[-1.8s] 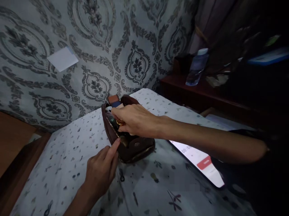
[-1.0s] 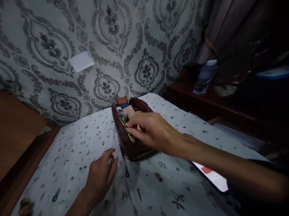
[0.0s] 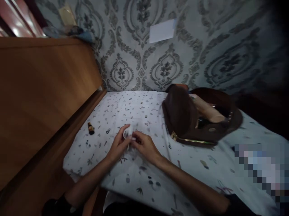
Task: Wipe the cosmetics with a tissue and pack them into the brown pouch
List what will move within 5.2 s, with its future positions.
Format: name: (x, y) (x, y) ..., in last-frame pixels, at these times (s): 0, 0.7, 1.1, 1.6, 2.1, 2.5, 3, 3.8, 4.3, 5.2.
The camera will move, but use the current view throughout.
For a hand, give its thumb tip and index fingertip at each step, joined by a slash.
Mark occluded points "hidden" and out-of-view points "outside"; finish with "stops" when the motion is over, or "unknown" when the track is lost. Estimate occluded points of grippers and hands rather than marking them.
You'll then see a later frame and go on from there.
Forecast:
white tissue: (129, 133) (132, 134) (134, 135) (147, 134) (146, 148) (139, 146) (140, 152) (140, 152) (141, 151) (143, 143)
small gold and black cosmetic bottle: (91, 128) (93, 126) (141, 133) (155, 137) (153, 152) (151, 145) (153, 143) (152, 144) (153, 144) (148, 146)
left hand: (130, 135)/(130, 126) (95, 129)/(93, 129) (138, 134)/(138, 127) (148, 132)/(152, 126) (151, 142)/(144, 149) (144, 131)/(142, 137) (149, 137)/(141, 142) (150, 139)/(145, 144) (150, 139)/(145, 143) (146, 131)/(141, 140)
right hand: (132, 141)/(130, 141) (124, 146)/(124, 148) (140, 132)/(136, 132) (154, 142)/(152, 142) (150, 155)/(152, 156) (151, 150)/(149, 146) (152, 147)/(149, 144) (151, 148)/(148, 144) (153, 146)/(150, 149) (149, 150)/(147, 150)

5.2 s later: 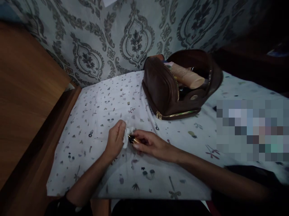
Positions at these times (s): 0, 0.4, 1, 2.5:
white tissue: (126, 136) (132, 130) (134, 134) (131, 136)
small gold and black cosmetic bottle: (132, 139) (136, 130) (138, 128) (139, 126)
left hand: (125, 123)/(124, 133) (130, 123)/(132, 127) (135, 129)/(135, 136) (131, 126)/(135, 140)
right hand: (132, 144)/(132, 143) (134, 137)/(137, 132) (135, 134)/(138, 132) (142, 122)/(137, 118)

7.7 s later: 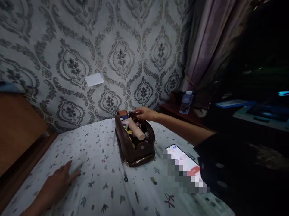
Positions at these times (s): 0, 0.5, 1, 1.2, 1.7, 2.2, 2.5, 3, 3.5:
beige cosmetic tube: (136, 130) (136, 130) (136, 130) (136, 130) (136, 130) (136, 130) (146, 128) (139, 129) (137, 131)
left hand: (75, 172)/(71, 163) (111, 141)/(108, 134) unknown
right hand: (137, 117)/(134, 116) (136, 115)/(136, 118) (137, 110)/(133, 119) (138, 112)/(134, 118) (129, 133)/(124, 123) (127, 130)/(125, 127) (134, 120)/(133, 114) (134, 122)/(139, 115) (128, 122)/(133, 113)

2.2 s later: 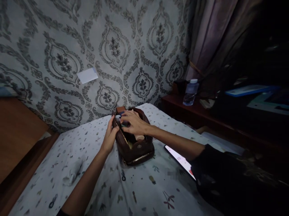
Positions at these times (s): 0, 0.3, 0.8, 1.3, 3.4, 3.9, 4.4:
beige cosmetic tube: (138, 136) (138, 128) (133, 128) (133, 129) (135, 135) hidden hidden
left hand: (117, 126)/(115, 115) (118, 124)/(118, 116) (120, 122)/(118, 114) (120, 122)/(118, 115) (122, 124)/(129, 115) (136, 135)/(138, 125) (128, 136)/(133, 131)
right hand: (122, 128)/(121, 125) (129, 118)/(128, 111) (130, 119)/(136, 111) (123, 120)/(130, 109) unknown

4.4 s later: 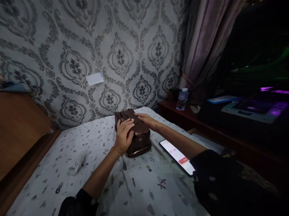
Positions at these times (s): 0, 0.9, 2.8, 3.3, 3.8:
left hand: (132, 130)/(135, 125) (132, 136)/(133, 125) unknown
right hand: (133, 114)/(131, 114) (131, 120)/(132, 115) (124, 136)/(129, 119) (122, 136)/(128, 118) (122, 135)/(129, 118)

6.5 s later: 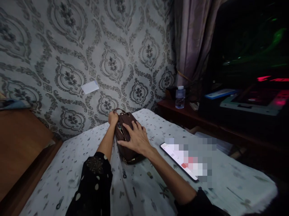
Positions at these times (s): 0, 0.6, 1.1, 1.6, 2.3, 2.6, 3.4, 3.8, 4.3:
left hand: (118, 111)/(116, 111) (117, 115)/(119, 113) (114, 113)/(117, 112) (121, 112)/(121, 109) (124, 109)/(122, 108) (124, 108)/(122, 109) (121, 112)/(122, 112) (118, 115)/(120, 112) (116, 114)/(118, 113)
right hand: (118, 142)/(124, 124) (120, 137)/(126, 121) (119, 139)/(123, 125) (119, 140)/(123, 126) (122, 126)/(129, 118) (123, 128)/(128, 119) (124, 126)/(130, 118) (123, 128)/(130, 119) (118, 135)/(125, 118)

